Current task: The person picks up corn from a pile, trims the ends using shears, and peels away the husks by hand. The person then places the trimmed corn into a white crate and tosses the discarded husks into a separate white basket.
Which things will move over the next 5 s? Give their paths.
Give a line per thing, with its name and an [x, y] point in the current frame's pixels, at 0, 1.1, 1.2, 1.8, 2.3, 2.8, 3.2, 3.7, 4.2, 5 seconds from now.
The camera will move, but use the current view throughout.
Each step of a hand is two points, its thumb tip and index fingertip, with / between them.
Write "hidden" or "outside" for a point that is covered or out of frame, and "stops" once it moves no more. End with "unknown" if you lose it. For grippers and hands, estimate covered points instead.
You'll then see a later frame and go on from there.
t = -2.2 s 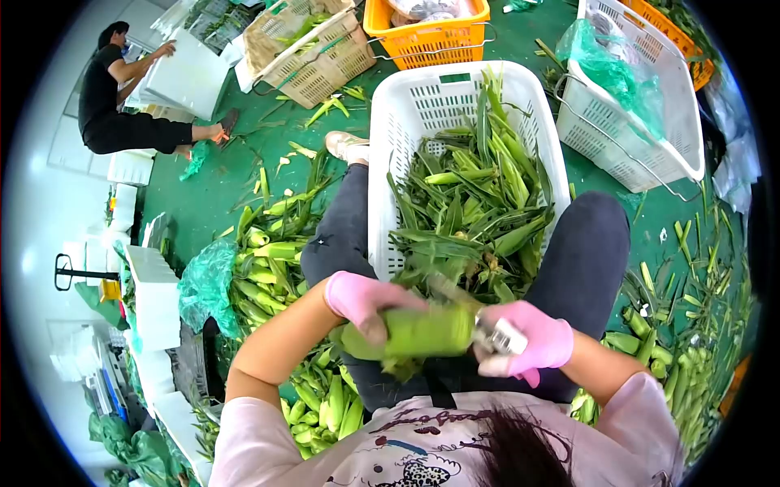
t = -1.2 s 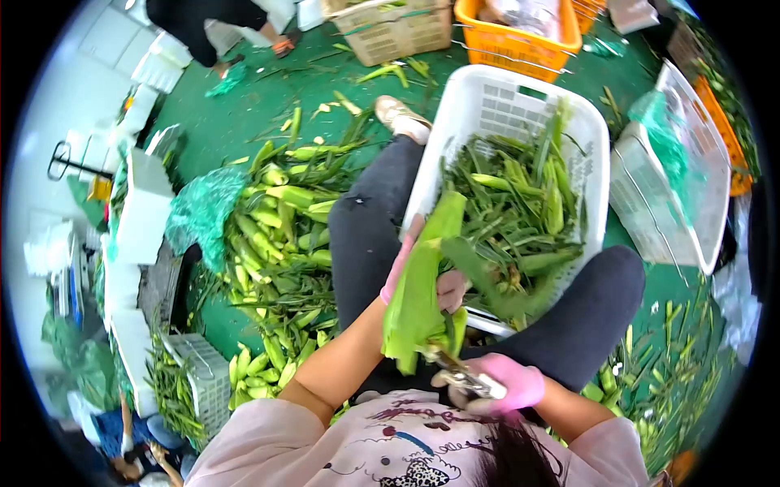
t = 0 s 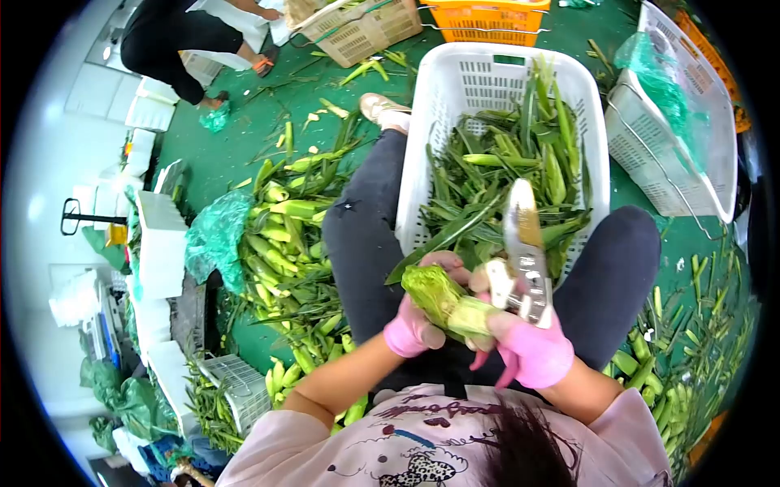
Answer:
pruning shears with pink handles: [530, 278] outside hidden [493, 314] [464, 318] [495, 298] [517, 333] [525, 326] [485, 339] [412, 412]
ear of corn: [441, 301] outside outside hidden hidden hidden hidden hidden hidden hidden
ear of corn: hidden hidden hidden [314, 247] [273, 290] [405, 310] [432, 289] [431, 319] [351, 266] [341, 341]
left hand: [441, 346]/[456, 259] [332, 323]/[337, 314] [323, 314]/[329, 310] [335, 254]/[323, 237] [258, 277]/[269, 267] [427, 320]/[431, 280] [418, 275]/[459, 262] [424, 301]/[462, 317] [302, 246]/[329, 243] [306, 281]/[335, 286]
right hand: [490, 317]/[475, 294] outside outside [494, 311]/[489, 296] [458, 331]/[449, 318] [478, 325]/[481, 265] [505, 373]/[480, 327] [515, 364]/[488, 319] [464, 371]/[472, 309] [414, 436]/[395, 416]

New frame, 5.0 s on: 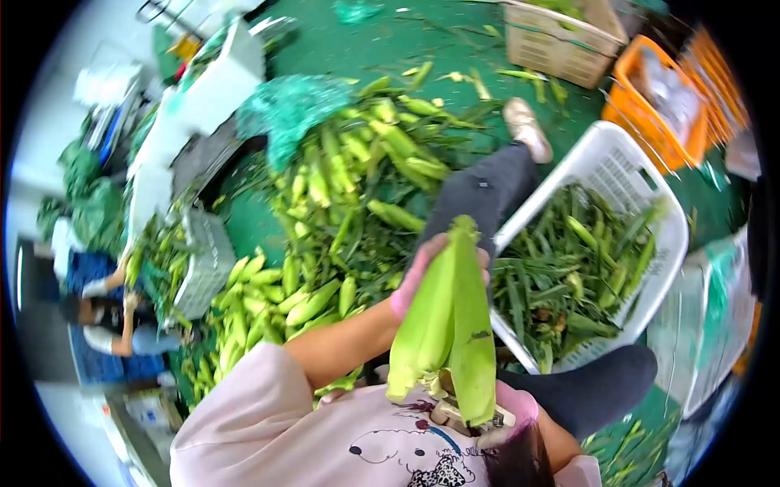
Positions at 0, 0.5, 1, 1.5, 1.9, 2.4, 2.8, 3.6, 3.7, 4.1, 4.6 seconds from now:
pruning shears with pink handles: [481, 416] [553, 338] [528, 350] [549, 359] [544, 332] [573, 355] [566, 381] [593, 397] [576, 382] [568, 353] [610, 350]
ear of corn: [433, 310] [389, 314] [241, 413] hidden hidden hidden hidden hidden hidden hidden hidden
ear of corn: [396, 215] [396, 215] [396, 215] [403, 220] [369, 194] [561, 289] [547, 329] [591, 245] [589, 241] [564, 275] [510, 323]
left hand: [437, 230]/[468, 257] [356, 259]/[401, 253] [253, 378]/[248, 375] [402, 232]/[412, 216] [369, 153]/[380, 150] [560, 314]/[565, 259] [551, 347]/[568, 313] [595, 192]/[591, 197] [583, 186]/[583, 189] [546, 232]/[552, 240] [499, 242]/[537, 261]
right hand: [479, 440]/[451, 411] [528, 337]/[524, 317] [542, 356]/[531, 334] [555, 367]/[533, 350] [516, 353]/[522, 314] [554, 369]/[581, 323] [551, 394]/[559, 364] [560, 424]/[581, 377] [549, 402]/[568, 362] [553, 352]/[582, 335] [606, 379]/[576, 337]

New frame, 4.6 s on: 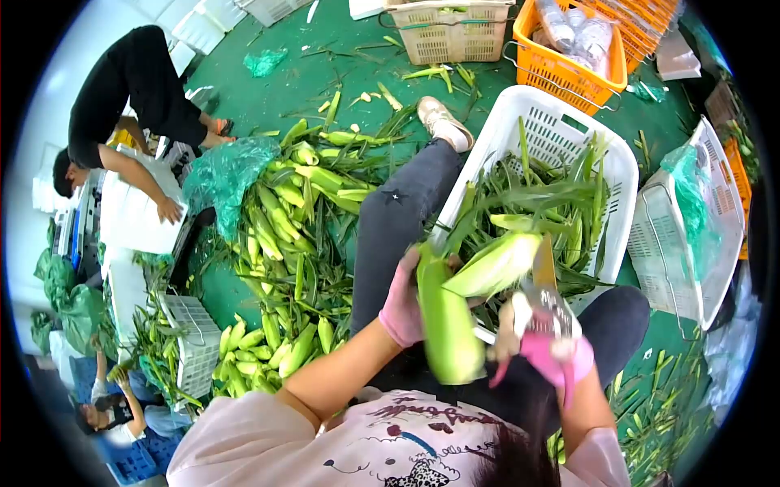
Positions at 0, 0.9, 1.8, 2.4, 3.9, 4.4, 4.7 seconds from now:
pruning shears with pink handles: [552, 317] [544, 311] [585, 320] [475, 407] [486, 328] [520, 304] [544, 316]
ear of corn: [446, 319] [517, 313] [501, 311] [466, 344] hidden hidden hidden
ear of corn: hidden hidden hidden hidden [276, 295] [473, 254] [501, 268]
left hand: [411, 248]/[456, 252] [493, 366]/[551, 265] [467, 276]/[475, 269] [460, 338]/[494, 344] [264, 313]/[293, 297] [446, 283]/[450, 234] [479, 308]/[490, 258]
right hand: [554, 349]/[511, 315] [516, 322]/[515, 293] [581, 330]/[566, 302] [456, 419]/[447, 395] [491, 344]/[471, 322] [505, 334]/[519, 267] [534, 338]/[532, 301]

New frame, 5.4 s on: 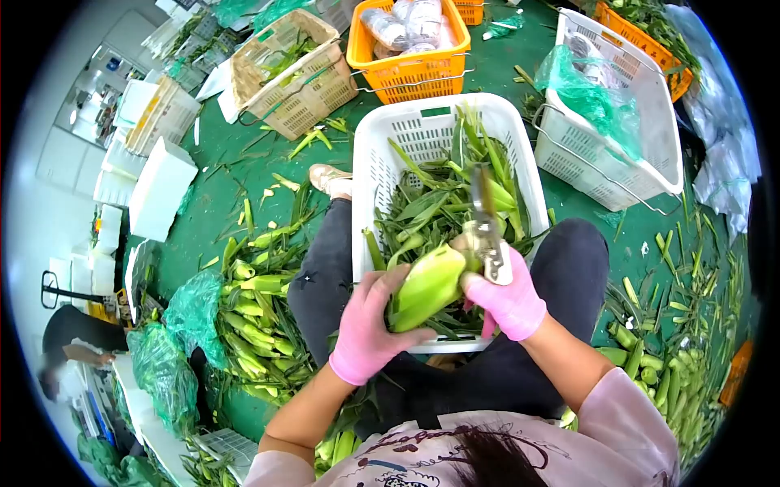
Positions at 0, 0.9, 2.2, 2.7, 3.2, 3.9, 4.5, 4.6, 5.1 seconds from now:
pruning shears with pink handles: [490, 250] [533, 288] [466, 361] [467, 354] [453, 312] [491, 337] [508, 322] [506, 323] [520, 289]
ear of corn: [425, 287] [488, 303] [396, 348] [382, 343] [408, 340] [442, 330] [447, 324] stops
left hand: [425, 336]/[403, 266] [405, 293]/[394, 262] [396, 377]/[412, 340] [386, 361]/[402, 331] [411, 353]/[403, 319] [415, 333]/[395, 309] [420, 321]/[410, 292] [439, 323]/[420, 303] [404, 309]/[411, 297]
right hand: [465, 277]/[459, 245] [504, 323]/[504, 280] [458, 396]/[441, 353] [454, 391]/[438, 358] [439, 347]/[426, 329] [454, 367]/[450, 341] [470, 347]/[471, 320] [465, 349]/[467, 316] [520, 310]/[502, 284]

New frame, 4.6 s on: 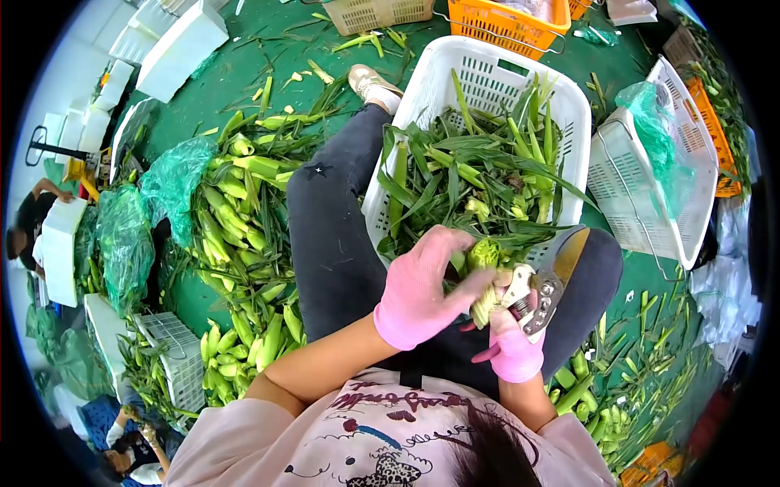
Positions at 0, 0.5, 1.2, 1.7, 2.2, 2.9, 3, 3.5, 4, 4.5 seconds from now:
pruning shears with pink handles: [540, 301] [570, 273] [517, 274] [408, 306] [445, 314] [437, 311] [438, 308] [431, 305] [492, 303] [485, 330]
ear of corn: [483, 275] [479, 273] [416, 283] hidden hidden hidden hidden hidden hidden hidden
ear of corn: hidden hidden hidden hidden [260, 262] [157, 217] [202, 175] [321, 215] [452, 268] [407, 297]
left hand: [480, 273]/[468, 242] [442, 243]/[450, 231] [435, 356]/[436, 239] [271, 414]/[263, 411] [268, 267]/[268, 257] [145, 230]/[164, 198] [214, 184]/[202, 170] [358, 206]/[350, 214] [454, 302]/[456, 243] [404, 333]/[429, 300]
right hand: [490, 312]/[500, 277] [564, 294]/[552, 260] [500, 306]/[473, 266] [405, 312]/[398, 300] [444, 323]/[432, 310] [417, 338]/[410, 295] [426, 344]/[418, 293] [411, 350]/[411, 271] [475, 319]/[486, 280] [469, 369]/[457, 310]

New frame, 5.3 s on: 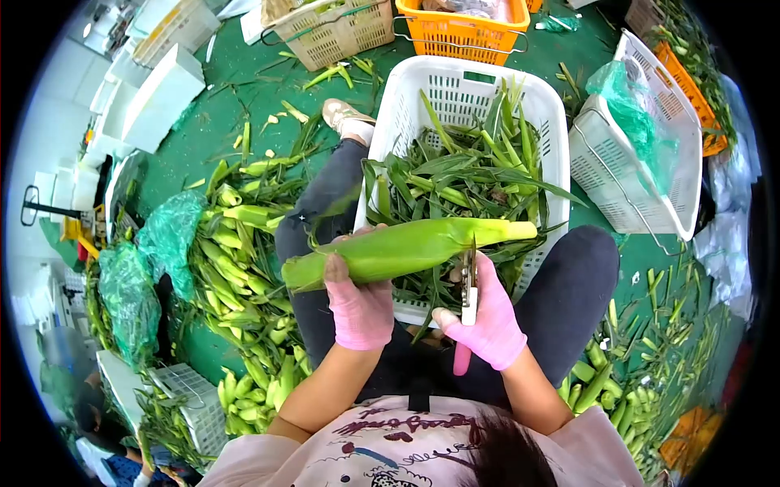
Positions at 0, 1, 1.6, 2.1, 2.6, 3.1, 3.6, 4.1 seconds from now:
pruning shears with pink handles: [469, 298] [478, 228] [518, 308] [514, 301] [510, 273] [502, 297] [511, 293] [547, 270]
ear of corn: [396, 252] [356, 325] [448, 320] [441, 319] [443, 271] [461, 294] [457, 275] [487, 273]
corn husk with stalk end: hidden [455, 180] [477, 185] stops
left hand: [328, 256]/[351, 239] [331, 278]/[385, 291] [445, 308]/[457, 281] [463, 347]/[466, 296] [434, 302]/[423, 259] [456, 323]/[463, 236] [448, 279]/[435, 254] [468, 235]/[463, 208]
right hand: [437, 317]/[465, 256] [493, 213]/[461, 216] [480, 340]/[476, 323] [476, 334]/[476, 313] [479, 287]/[476, 267] [467, 317]/[489, 276] [470, 302]/[480, 275] [546, 271]/[522, 254]

